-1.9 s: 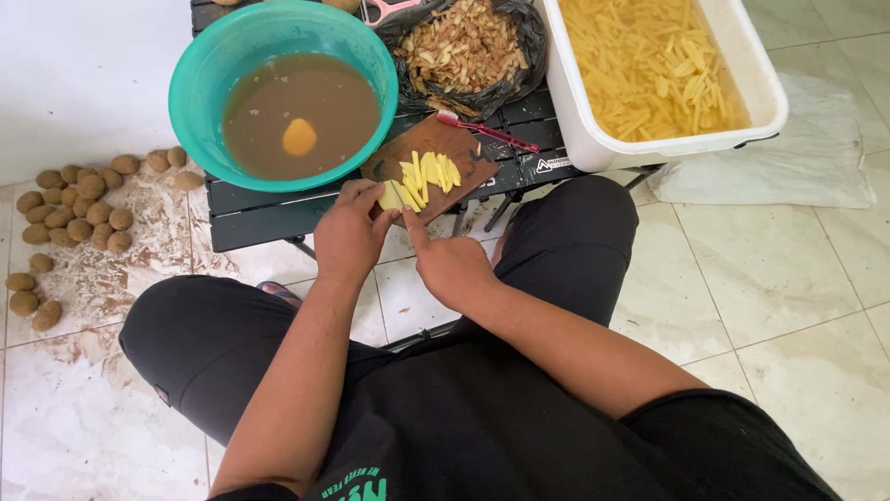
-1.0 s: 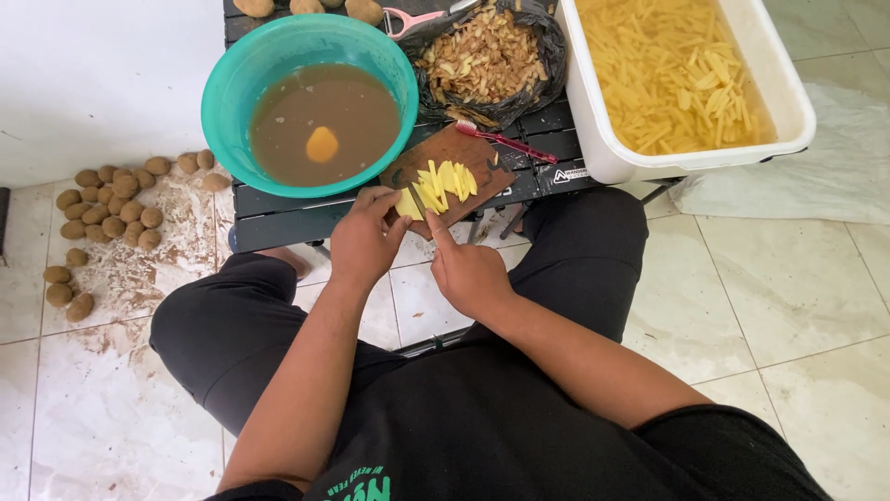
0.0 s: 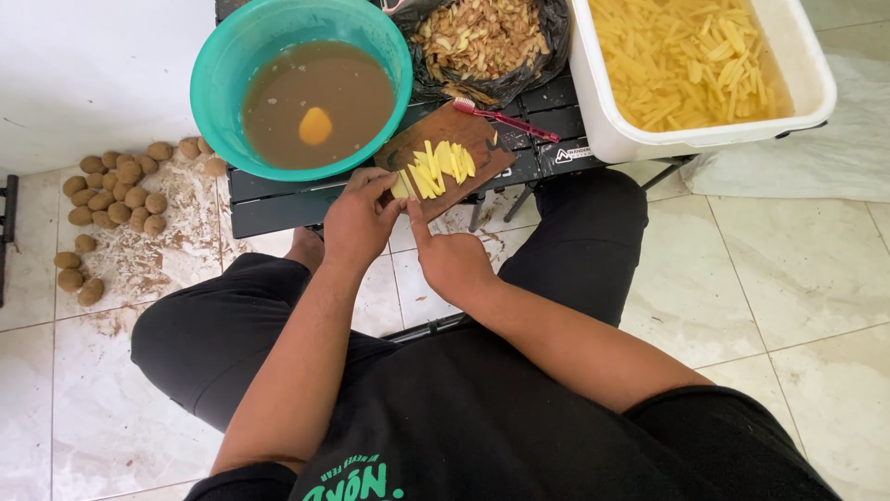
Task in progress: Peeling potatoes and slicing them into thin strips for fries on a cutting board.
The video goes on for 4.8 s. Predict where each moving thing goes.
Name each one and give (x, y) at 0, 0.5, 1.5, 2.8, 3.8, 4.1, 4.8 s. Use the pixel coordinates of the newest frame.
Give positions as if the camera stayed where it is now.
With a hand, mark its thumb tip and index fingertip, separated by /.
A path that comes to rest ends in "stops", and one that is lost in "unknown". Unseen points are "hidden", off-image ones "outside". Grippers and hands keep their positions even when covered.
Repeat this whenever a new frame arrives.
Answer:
orange-handled knife: (410, 192) (415, 190) (410, 190) (412, 195) (405, 194) (403, 193) (428, 191)
right hand: (428, 246)/(417, 199) (436, 245)/(419, 204) (435, 248)/(423, 200) (441, 248)/(429, 204) (433, 252)/(416, 203) (427, 247)/(411, 202) (444, 221)/(429, 178)

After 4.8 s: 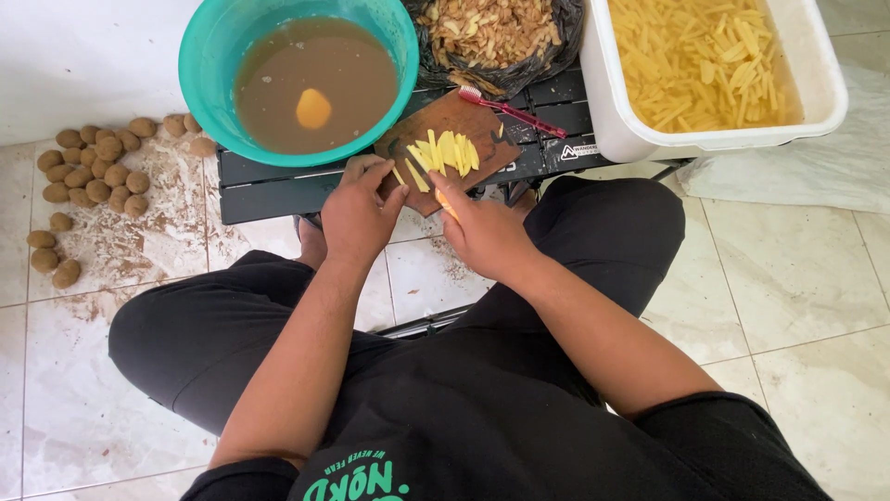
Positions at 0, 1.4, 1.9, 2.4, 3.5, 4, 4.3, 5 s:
orange-handled knife: (432, 188) (504, 117) (501, 106) (518, 92) (687, 76) (757, 55) (753, 79) (526, 135)
wooden cutting board: (448, 150) (441, 162) (436, 167) (425, 178) (660, 39) (644, 49) (619, 61) (452, 184)
bunch of potato strips: (442, 154) (442, 154) (444, 170) (435, 183) (699, 28) hidden hidden hidden
left hand: (404, 190)/(390, 162) (378, 219)/(361, 191) (381, 232)/(358, 206) (368, 249)/(350, 218) (578, 87)/(569, 54) (563, 99)/(555, 59) (536, 113)/(528, 75) (391, 235)/(375, 202)
right hand: (448, 220)/(434, 174) (524, 144)/(519, 140) (523, 131)/(510, 127) (539, 125)/(529, 118) (717, 127)/(715, 91) (757, 107)/(778, 66) (762, 121)/(769, 89) (557, 150)/(538, 135)

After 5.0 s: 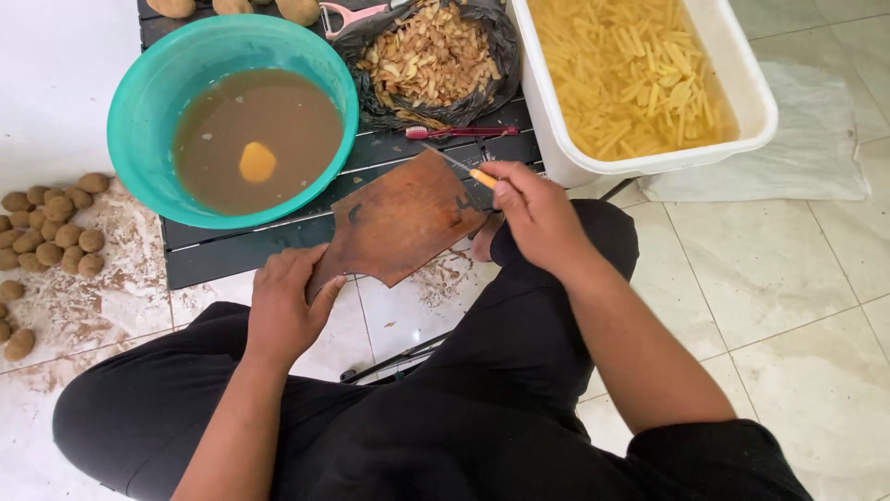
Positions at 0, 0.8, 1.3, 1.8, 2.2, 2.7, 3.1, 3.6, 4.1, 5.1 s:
orange-handled knife: (467, 170) (431, 167) (431, 175) (436, 178) (437, 178) (441, 172) (427, 191) (420, 213) (430, 206) (410, 210)
wooden cutting board: (406, 218) (424, 196) (433, 197) stops
peeled potato chunk: (256, 163) (256, 163) (256, 163) (269, 164) (292, 178) (361, 154) (389, 198) (400, 198) stops
left hand: (347, 280)/(328, 247) (345, 238)/(353, 204) (264, 189)/(247, 203) (268, 171)/(255, 155) (293, 194)/(283, 173) (363, 173)/(360, 135) (398, 202)/(382, 183) (406, 223)/(397, 169) (409, 211)/(397, 171) (406, 211)/(392, 173)
right hand: (500, 183)/(480, 168) (469, 187)/(445, 176) (465, 191)/(444, 179) (468, 189)/(450, 179) (469, 189)/(450, 179) (473, 188)/(451, 169) (450, 218)/(434, 190) (430, 240)/(419, 205) (442, 247)/(432, 201) (423, 263)/(416, 205)

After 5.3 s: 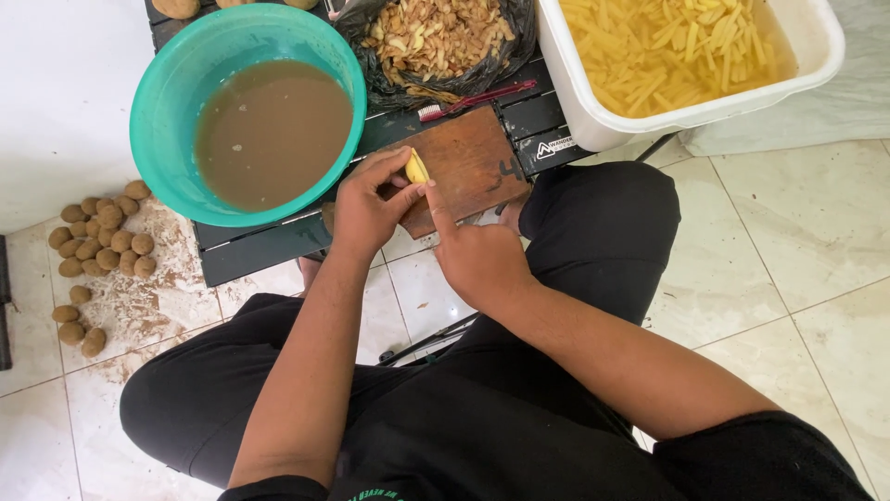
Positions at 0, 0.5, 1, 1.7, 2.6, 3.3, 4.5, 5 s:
right hand: (444, 238)/(433, 173) (441, 231)/(430, 174) (441, 229)/(428, 171) (452, 236)/(438, 179) (446, 239)/(432, 190) (444, 240)/(431, 190) (449, 225)/(443, 179) (464, 227)/(451, 181)

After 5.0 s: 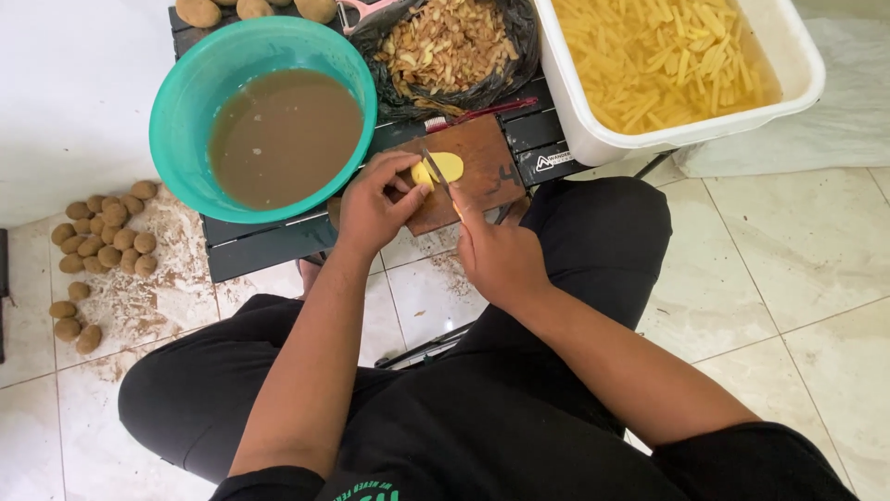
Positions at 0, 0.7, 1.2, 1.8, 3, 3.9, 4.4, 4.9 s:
left hand: (426, 188)/(418, 160) (424, 189)/(421, 152) (413, 187)/(414, 152) (414, 185)/(431, 176) (412, 187)/(433, 173) (414, 190)/(429, 171) (415, 184)/(429, 168) (413, 180)/(424, 157)
right hand: (467, 229)/(455, 185) (469, 238)/(457, 186) (478, 236)/(461, 191) (480, 239)/(457, 191) (467, 229)/(454, 193) (469, 222)/(451, 184) (464, 221)/(459, 209) (465, 220)/(459, 202)

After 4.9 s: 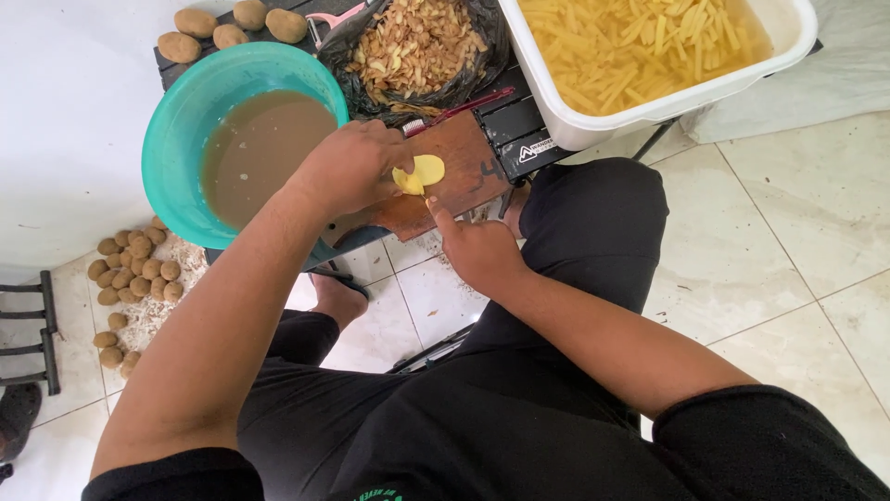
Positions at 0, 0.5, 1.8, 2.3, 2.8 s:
left hand: (396, 191)/(404, 167) (395, 198)/(392, 181) (390, 197)/(390, 181) (395, 204)/(380, 180) (395, 203)/(390, 181)
right hand: (450, 226)/(441, 208) (452, 221)/(450, 203) (464, 227)/(457, 226) (464, 225)/(429, 194) (448, 218)/(415, 190)

